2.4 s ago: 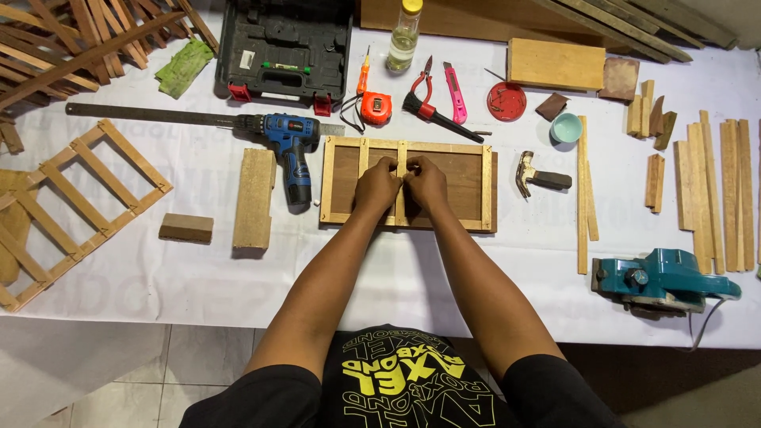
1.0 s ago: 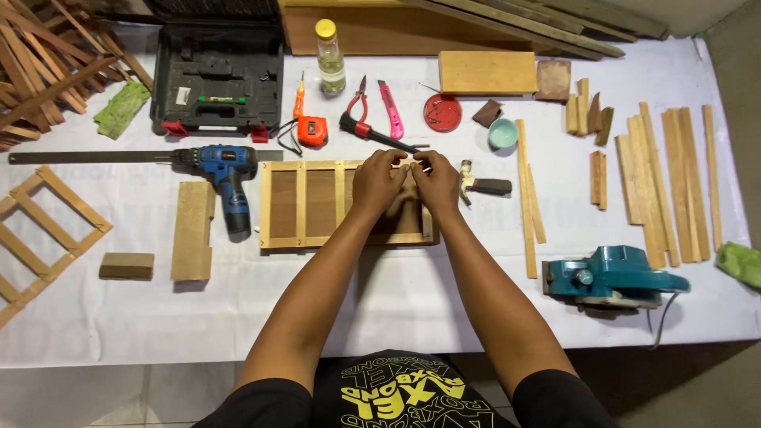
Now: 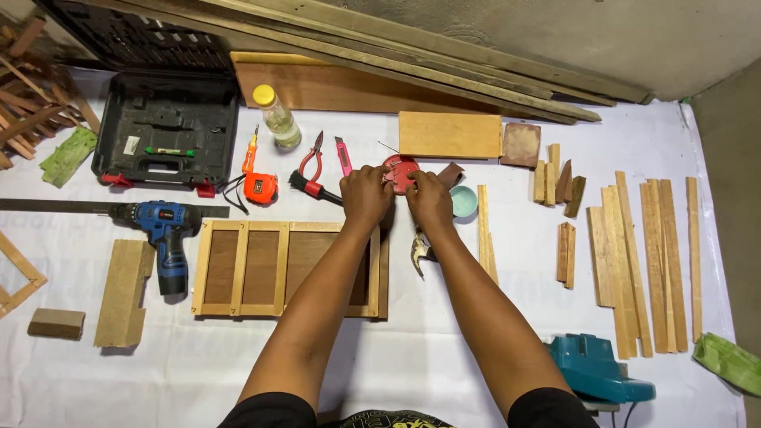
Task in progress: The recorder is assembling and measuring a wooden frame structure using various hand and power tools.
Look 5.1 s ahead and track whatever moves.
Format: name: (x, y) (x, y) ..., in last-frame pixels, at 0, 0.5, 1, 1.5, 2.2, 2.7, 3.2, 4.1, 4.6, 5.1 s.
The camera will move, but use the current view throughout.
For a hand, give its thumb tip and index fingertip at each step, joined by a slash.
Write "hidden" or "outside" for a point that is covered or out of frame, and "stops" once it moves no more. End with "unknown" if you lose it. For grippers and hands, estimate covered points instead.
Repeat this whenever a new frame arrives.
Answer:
small metal nail: hidden hidden hidden hidden hidden hidden hidden (368, 204) (308, 220) (267, 239)
left hand: (388, 183)/(386, 169) (388, 171)/(384, 165) (385, 167)/(383, 166) (387, 171)/(387, 167) (380, 176)/(382, 172) (384, 181)/(382, 176) (383, 181)/(381, 178) (363, 207)/(362, 200) (301, 218)/(308, 212) (260, 245)/(265, 237)
right hand: (410, 186)/(411, 175) (394, 172)/(399, 165) (400, 172)/(402, 166) (400, 168)/(404, 169) (393, 181)/(397, 179) (402, 181)/(402, 174) (398, 184)/(400, 178) (374, 202)/(375, 197) (319, 218)/(318, 216) (282, 231)/(283, 229)

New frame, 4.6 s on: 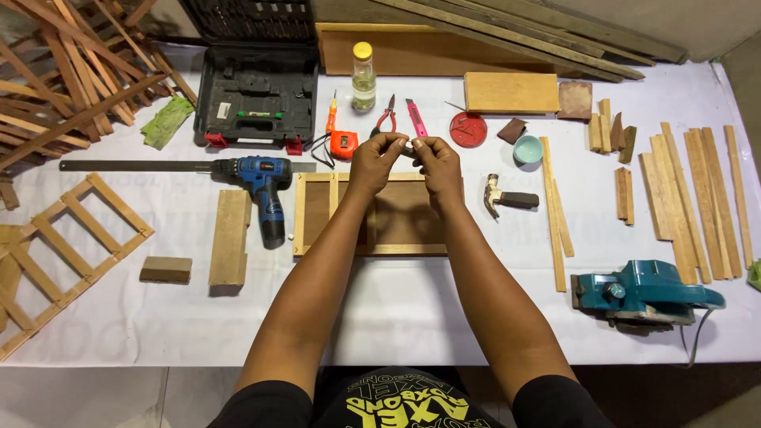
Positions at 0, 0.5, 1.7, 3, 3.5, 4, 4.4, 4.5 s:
small metal nail: (409, 143) (370, 164) (375, 170) stops
left hand: (403, 142)/(405, 139) (367, 166)/(367, 163) (377, 207)/(366, 178) (376, 206)/(366, 176) (389, 197)/(378, 168) (480, 213)/(486, 188) (492, 191)/(497, 179) (492, 187)/(494, 181)
right hand: (416, 142)/(413, 144) (377, 162)/(376, 162) (377, 169)/(380, 166) (371, 171)/(375, 167) (390, 187)/(393, 172) (485, 207)/(491, 194) (505, 196)/(509, 180) (502, 195)/(506, 180)

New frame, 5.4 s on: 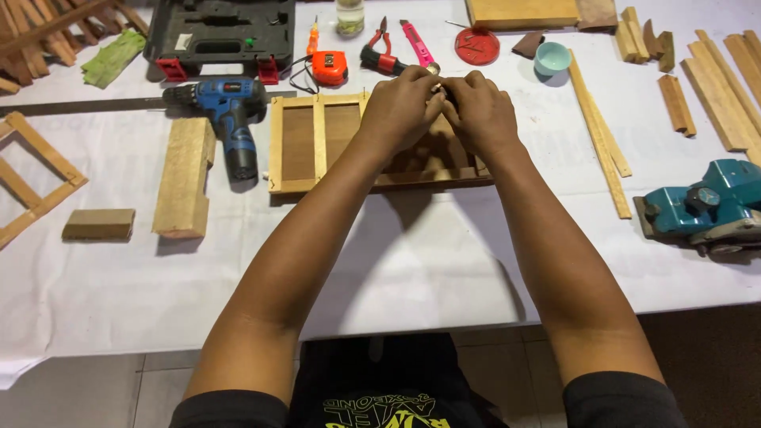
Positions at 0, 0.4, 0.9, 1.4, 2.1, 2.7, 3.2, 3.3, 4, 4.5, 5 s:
claw hammer with black handle: (441, 92) (390, 85) (374, 58) (370, 64) (372, 54) (372, 53) (367, 66) (368, 57) (370, 51) (367, 59) (369, 66)
left hand: (442, 97)/(438, 79) (364, 124)/(354, 96) (367, 138)/(356, 104) (367, 139)/(357, 114) stops
right hand: (444, 106)/(446, 84) (388, 87)/(395, 80) (371, 74)/(379, 57) (368, 79)/(377, 68) (369, 69)/(381, 66) (368, 67)/(379, 62) (365, 76)/(377, 70) (365, 70)/(377, 66) (366, 65)/(377, 59) (364, 72)/(376, 67) (367, 78)/(379, 72)

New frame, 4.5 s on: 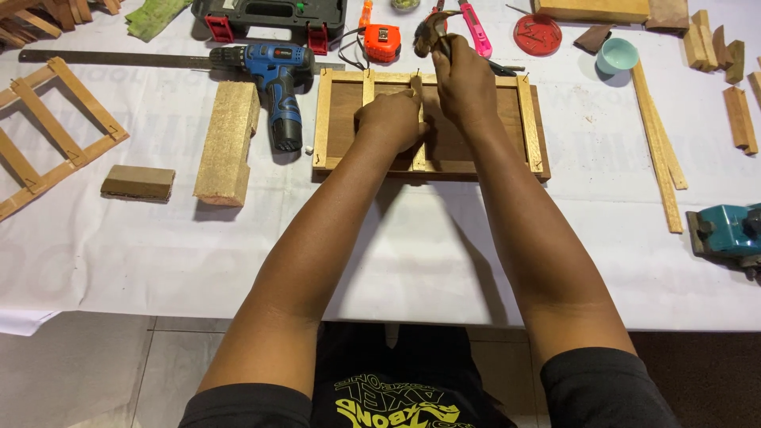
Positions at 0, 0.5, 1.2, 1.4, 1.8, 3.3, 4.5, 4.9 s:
claw hammer with black handle: (438, 40) (437, 49) (538, 91) (586, 110) (605, 129) (595, 145) stops
left hand: (424, 131)/(415, 101) (425, 130)/(418, 102) (522, 123)/(521, 65) (566, 137)/(569, 89) (582, 153)/(585, 123) (525, 19)/(522, 27) (525, 16)/(521, 22) (500, 62)/(490, 59)
right hand: (434, 55)/(446, 51) (436, 62)/(448, 57) (532, 106)/(544, 81) (577, 126)/(592, 99) (601, 146)/(608, 124) (542, 27)/(545, 14) (540, 22)/(549, 18) (505, 69)/(518, 63)

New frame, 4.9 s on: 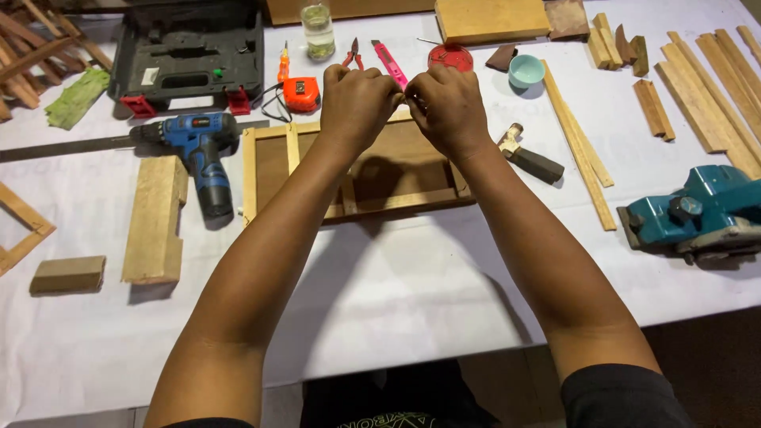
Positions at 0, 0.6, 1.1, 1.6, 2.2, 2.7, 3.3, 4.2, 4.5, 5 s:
small metal nail: (403, 94) (354, 138) (344, 165) (344, 199) (349, 197) (351, 194) (339, 200) stops
left hand: (401, 95)/(392, 94) (349, 145)/(345, 139) (340, 171)/(334, 172) (337, 214)/(331, 205) (338, 219)/(332, 205) (340, 218)/(333, 208) (338, 219)/(330, 205) (336, 214)/(330, 203) (336, 215)/(330, 203) (328, 217)/(326, 198)
right hand: (405, 101)/(414, 94) (355, 143)/(359, 139) (345, 168)/(352, 163) (348, 200)/(354, 196) (349, 193)/(354, 189) (352, 190)/(355, 186) (343, 199)/(345, 195) (342, 204)/(341, 194) (345, 203)/(344, 192) (345, 213)/(347, 199)

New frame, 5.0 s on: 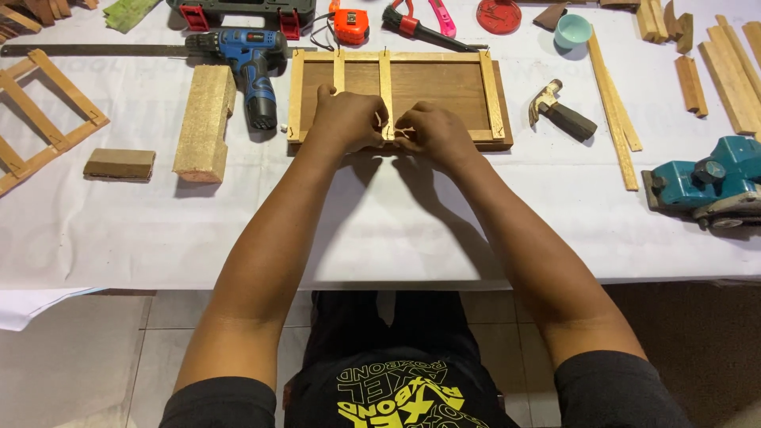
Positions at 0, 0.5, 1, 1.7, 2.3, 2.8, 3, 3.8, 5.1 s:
claw hammer with black handle: (559, 113) (559, 113) (559, 113) (559, 113) (546, 98) (541, 80) (512, 78) (416, 101) (411, 98)
left hand: (380, 144)/(381, 126) (385, 142)/(383, 125) (389, 142)/(388, 119) (544, 98)/(553, 84) (530, 102)/(543, 87) (525, 89)/(538, 73) (505, 85)/(514, 64) (392, 144)/(384, 106) (390, 148)/(379, 132)
right hand: (398, 141)/(402, 128) (400, 143)/(406, 133) (405, 141)/(411, 130) (564, 102)/(569, 85) (555, 109)/(554, 92) (542, 96)/(546, 78) (509, 97)/(519, 71) (410, 106)/(416, 93) (407, 107)/(408, 95)

